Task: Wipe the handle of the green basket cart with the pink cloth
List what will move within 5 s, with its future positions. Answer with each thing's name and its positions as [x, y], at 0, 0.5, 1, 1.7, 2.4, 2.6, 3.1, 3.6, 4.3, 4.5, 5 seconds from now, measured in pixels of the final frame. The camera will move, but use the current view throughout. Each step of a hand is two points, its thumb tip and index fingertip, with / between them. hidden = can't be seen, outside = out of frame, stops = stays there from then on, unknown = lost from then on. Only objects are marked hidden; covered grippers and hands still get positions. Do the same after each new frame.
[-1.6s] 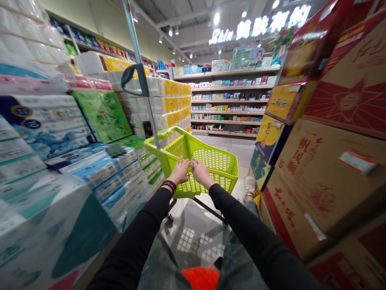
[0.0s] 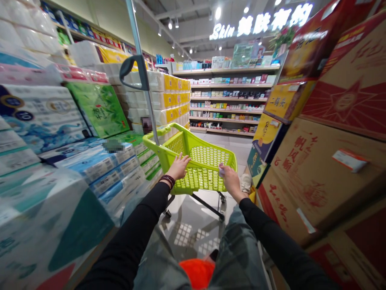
pink cloth: [221, 170] [214, 174] [203, 171] [198, 166] [204, 167] [214, 175] [204, 170] [201, 170] [198, 176] [196, 169] [210, 177]
right hand: [225, 175]/[220, 169] [216, 178]/[214, 173] [205, 174]/[203, 169] [197, 170]/[193, 166] [203, 171]/[199, 169] [213, 175]/[207, 172] [203, 172]/[199, 168] [200, 172]/[196, 170] [197, 179]/[192, 176] [197, 174]/[193, 174] [211, 181]/[206, 180]

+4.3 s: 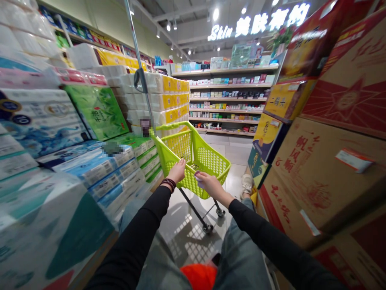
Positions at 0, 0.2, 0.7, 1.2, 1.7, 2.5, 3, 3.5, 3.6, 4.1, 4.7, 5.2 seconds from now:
pink cloth: [198, 177] [196, 171] [211, 179] [205, 182] [198, 181] [198, 175] [198, 178] [198, 182] [200, 185] [204, 183] [204, 182] [196, 182]
left hand: [180, 171]/[187, 160] [183, 172]/[190, 161] [185, 170]/[191, 160] [181, 171]/[188, 160] [188, 165]/[185, 159] [192, 167]/[188, 166] [190, 166]/[187, 165] [191, 168]/[188, 167] [192, 168]/[188, 167] [195, 168]/[187, 162] unknown
right hand: [198, 181]/[192, 178] [197, 176]/[193, 176] [212, 183]/[206, 182] [207, 185]/[201, 184] [200, 183]/[195, 183] [199, 178]/[195, 175] [197, 181]/[194, 183] [199, 187]/[193, 183] [201, 189]/[194, 185] [206, 188]/[200, 181] [204, 187]/[197, 180] [198, 187]/[192, 183]

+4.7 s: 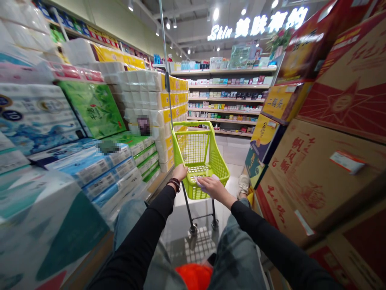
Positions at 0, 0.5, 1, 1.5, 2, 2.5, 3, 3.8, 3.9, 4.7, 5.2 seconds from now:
pink cloth: [201, 182] [193, 182] [190, 186] [202, 178] [203, 177] [204, 186] [194, 182] [205, 182] [205, 184] [192, 186] [196, 184]
right hand: [201, 187]/[194, 181] [196, 187]/[189, 183] [188, 185]/[181, 180] [189, 184]/[183, 181] [203, 173]/[195, 168] [204, 183]/[196, 179] [194, 182]/[188, 179] [205, 178]/[201, 177] [204, 179]/[200, 178] [191, 179]/[185, 179] [195, 178]/[191, 177]

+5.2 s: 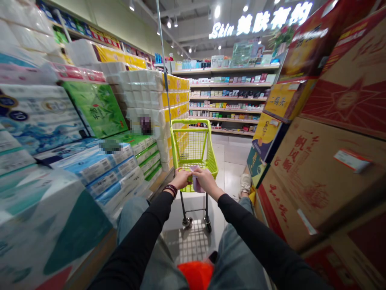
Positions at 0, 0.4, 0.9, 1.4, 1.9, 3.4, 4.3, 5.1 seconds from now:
pink cloth: [197, 182] [207, 178] [205, 184] [193, 181] [199, 179] [201, 176] [191, 180] [194, 174]
left hand: [190, 184]/[192, 178] [187, 185]/[189, 180] [182, 185]/[184, 181] [185, 181]/[185, 176] [183, 182]/[181, 177] [180, 186]/[178, 182] [171, 184]/[168, 181] [167, 184]/[172, 175]
right hand: [197, 176]/[192, 175] [206, 176]/[200, 174] [205, 178]/[199, 177] [192, 175]/[188, 176] [197, 178]/[192, 179] [204, 174]/[197, 174] [188, 183]/[184, 183] [193, 172]/[192, 174]

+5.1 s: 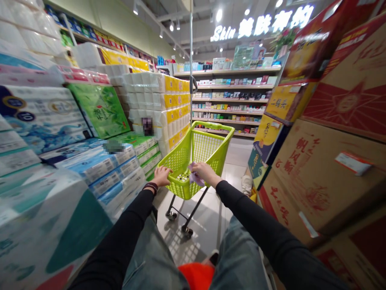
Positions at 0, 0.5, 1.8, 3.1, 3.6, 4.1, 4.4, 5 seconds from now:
pink cloth: [196, 175] [184, 184] [200, 172] [196, 173] [193, 174] [195, 171] [197, 169] [193, 172]
left hand: [168, 185]/[174, 175] [180, 184]/[180, 181] [181, 188]/[177, 182] [181, 186]/[178, 179] [184, 183]/[183, 176] [182, 183]/[180, 176] stops
right hand: [195, 173]/[194, 175] [183, 180]/[180, 180] [197, 169]/[191, 170] [195, 168]/[191, 168] [190, 171]/[186, 173] unknown

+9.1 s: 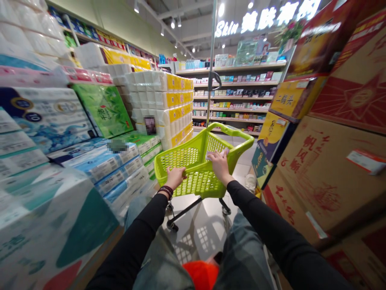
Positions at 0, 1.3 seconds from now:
pink cloth: [210, 156] [205, 162]
right hand: [211, 158]/[205, 156] [208, 165]/[202, 168]

